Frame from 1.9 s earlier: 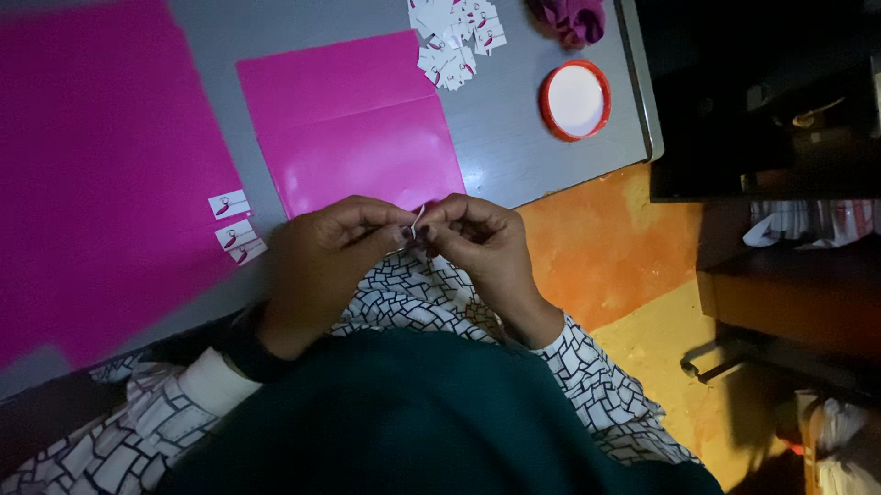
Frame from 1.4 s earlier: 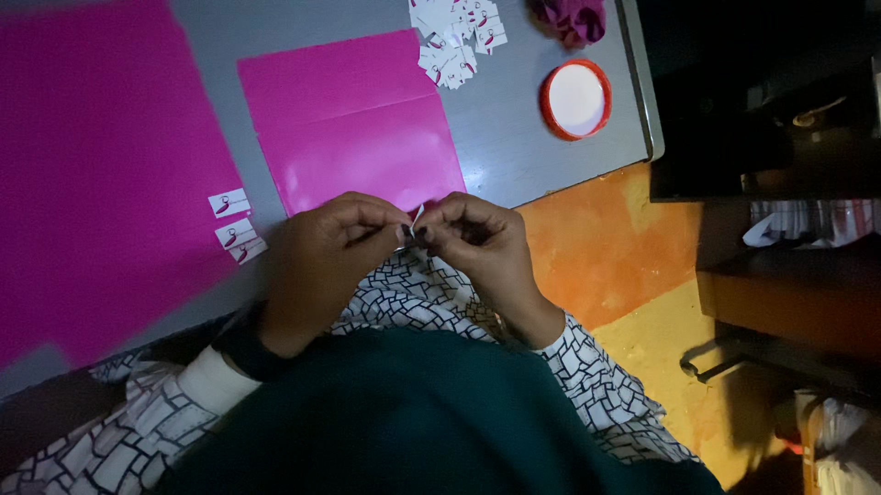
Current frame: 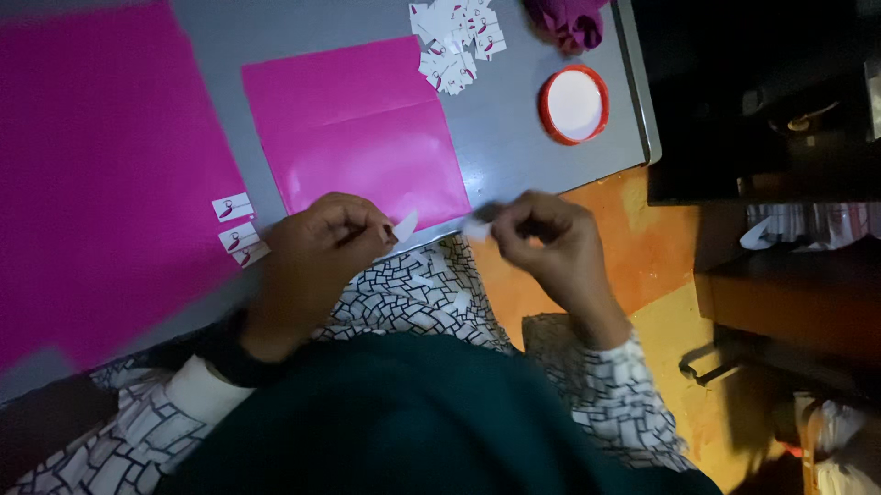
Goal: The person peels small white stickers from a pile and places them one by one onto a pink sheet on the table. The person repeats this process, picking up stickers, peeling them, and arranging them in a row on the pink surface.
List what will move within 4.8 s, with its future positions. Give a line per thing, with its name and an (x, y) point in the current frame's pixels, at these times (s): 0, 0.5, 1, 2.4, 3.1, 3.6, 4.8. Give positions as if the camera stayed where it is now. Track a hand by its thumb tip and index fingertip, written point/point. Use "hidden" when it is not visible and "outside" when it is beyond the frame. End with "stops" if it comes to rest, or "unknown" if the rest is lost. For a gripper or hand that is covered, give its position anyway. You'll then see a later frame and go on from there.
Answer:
small white printed sticker: (405, 227) (414, 231) (408, 233) (431, 260) (461, 231) (488, 204) (462, 229)
left hand: (381, 230)/(387, 225) (391, 238)/(400, 237) (387, 234)/(393, 228) (405, 274)/(416, 271) (429, 303)/(439, 289) (427, 286)/(447, 271) (443, 231)/(441, 229)
right hand: (495, 224)/(491, 227) (458, 242)/(448, 236) (426, 253)/(410, 230) (438, 275)/(431, 267) (472, 234)/(472, 231) (511, 210)/(501, 202) (471, 222)/(472, 217)

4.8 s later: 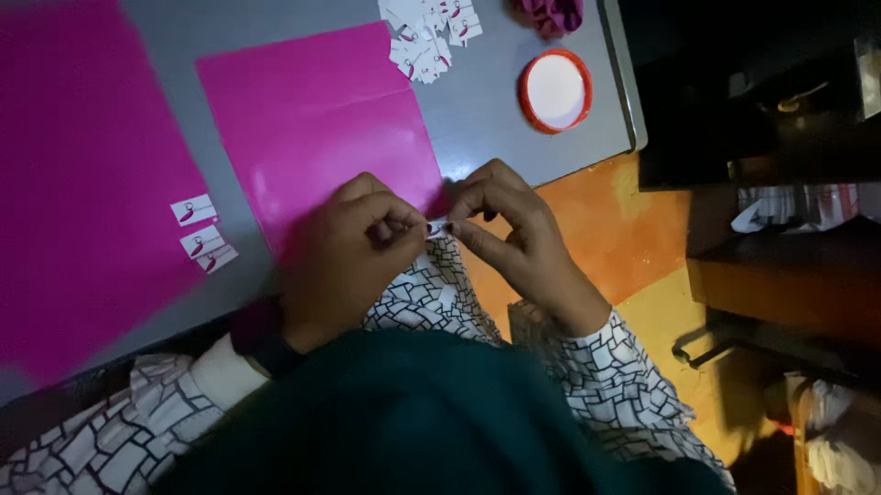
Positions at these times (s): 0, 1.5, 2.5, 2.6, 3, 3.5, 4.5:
small white printed sticker: (438, 227) (417, 210) stops
left hand: (419, 230)/(417, 227) (365, 272)/(392, 225) (368, 274)/(397, 221) (369, 280)/(400, 219) (373, 274)/(401, 218) (376, 268)/(402, 216) (367, 264)/(390, 223)
right hand: (447, 220)/(448, 215) (432, 191)/(421, 194) (428, 192)/(420, 195) (427, 193)/(419, 196) (427, 192)/(420, 195) (431, 192)/(422, 195) (432, 245)/(415, 204)

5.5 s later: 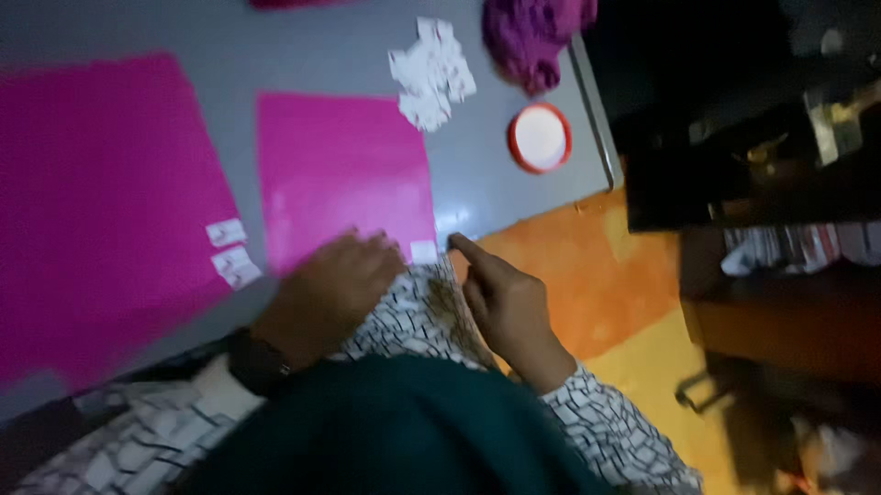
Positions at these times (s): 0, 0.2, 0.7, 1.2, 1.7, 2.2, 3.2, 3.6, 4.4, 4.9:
pink folded sheet: (347, 182) (364, 217) (77, 158) (88, 192) stops
pink folded sheet: hidden outside outside outside (317, 182) (323, 174) stops
small white printed sticker: (424, 252) (439, 291) (227, 235) (227, 234) (232, 242) stops
small white printed sticker: hidden hidden hidden hidden hidden hidden hidden hidden (418, 131) (380, 241)
left hand: (389, 294)/(403, 266) (401, 304)/(412, 288) (159, 271)/(162, 230) (223, 306)/(200, 235) (175, 299)/(139, 229) (229, 296)/(224, 242) (311, 268)/(334, 239) (319, 264)/(345, 232) (354, 207)/(367, 182) (375, 234)/(378, 222)
right hand: (475, 276)/(461, 236) (495, 216)/(496, 166) outside outside (393, 245)/(376, 221) (413, 213)/(397, 190) (423, 88)/(416, 67) (417, 79)/(424, 80) (423, 128)/(429, 110) (382, 236)/(387, 225)

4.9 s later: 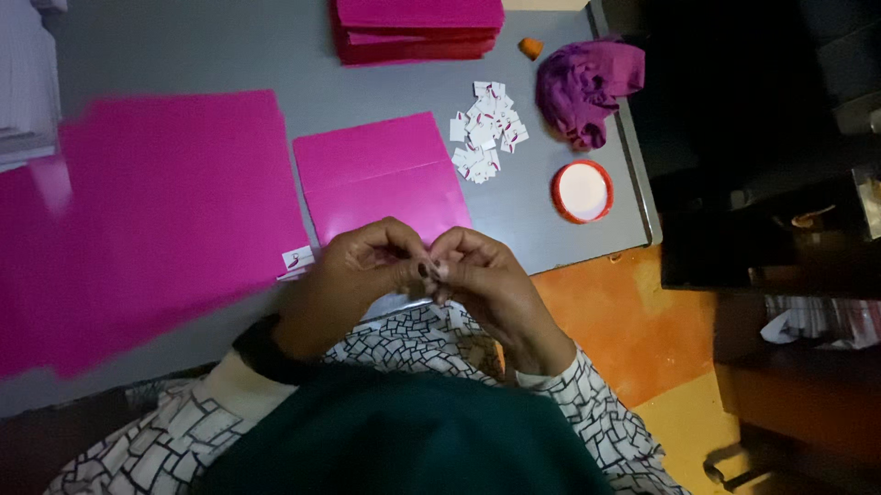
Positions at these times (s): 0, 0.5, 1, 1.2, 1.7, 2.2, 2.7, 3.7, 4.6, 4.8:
small white printed sticker: (431, 271) (415, 263) stops
left hand: (430, 265)/(432, 253) (413, 275)/(400, 248) (416, 278)/(415, 258) (414, 278)/(415, 258) (412, 282)/(415, 262) (412, 281)/(413, 261) (411, 281)/(411, 265) (415, 284)/(415, 267) (406, 281)/(406, 268) (408, 281)/(406, 269)
right hand: (432, 266)/(437, 256) (428, 280)/(427, 274) (423, 282)/(422, 276) (420, 282)/(421, 278) stops

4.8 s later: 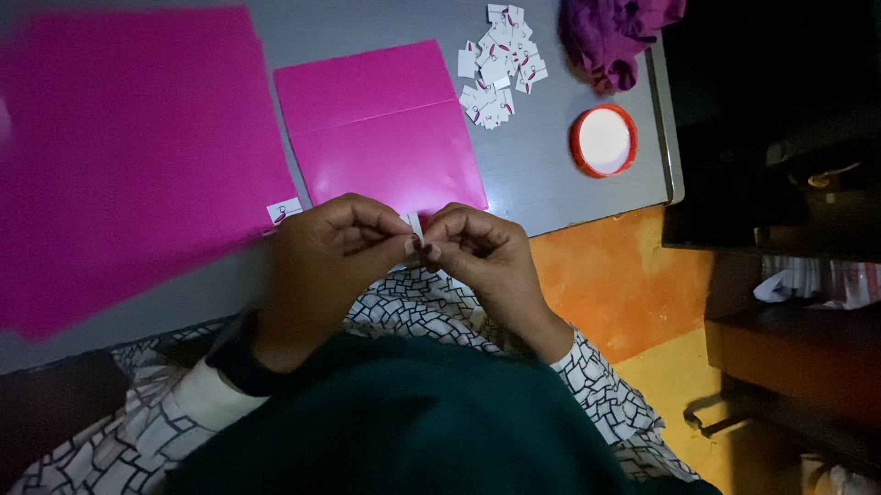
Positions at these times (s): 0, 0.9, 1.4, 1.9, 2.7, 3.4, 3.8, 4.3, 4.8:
small white printed sticker: (412, 226) (409, 228) (408, 228) (408, 229) (429, 232) (454, 243) (457, 251) (467, 271) (478, 294)
left hand: (410, 241)/(407, 228) (402, 243)/(398, 230) (405, 244)/(400, 232) (407, 243)/(399, 231) (418, 245)/(423, 232) (441, 254)/(442, 241) (445, 261)/(452, 253) (424, 276)/(429, 267) (453, 360)/(460, 327)
right hand: (421, 247)/(420, 244) (416, 250)/(417, 247) (419, 249)/(417, 246) (416, 251)/(417, 251) (423, 244)/(427, 247) (464, 261)/(464, 262) (455, 263)/(457, 267) (519, 286)/(501, 279) (484, 296)/(482, 301)

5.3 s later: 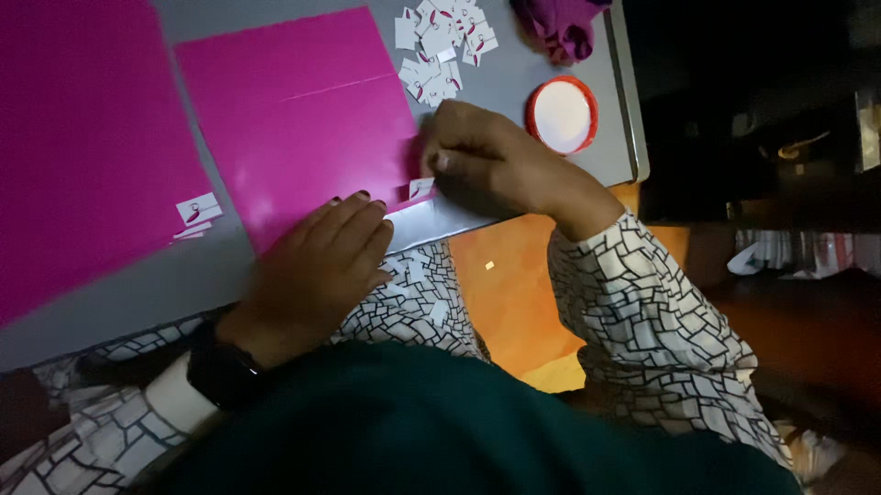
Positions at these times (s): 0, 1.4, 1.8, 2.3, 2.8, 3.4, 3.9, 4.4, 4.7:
pink folded sheet: (306, 127) (306, 120) (309, 118) (309, 118) (309, 118) (309, 118) (309, 118) (348, 188) (159, 157)
small white printed sticker: (421, 188) (417, 199) (416, 199) (417, 200) (419, 198) (419, 197) (421, 196) (441, 266) (128, 189)
left hand: (389, 272)/(392, 226) (387, 284)/(397, 216) (391, 280)/(405, 213) (390, 282)/(406, 213) (393, 278)/(408, 208) (387, 275)/(396, 217) (382, 265)/(393, 222) (391, 285)/(404, 268) (53, 224)/(45, 155)
right hand: (425, 157)/(430, 173) (436, 182)/(432, 187) (433, 183)/(428, 187) (430, 177)/(430, 186) (436, 172)/(434, 177) (423, 244)/(419, 191) (447, 244)/(410, 207) (504, 165)/(523, 94) outside

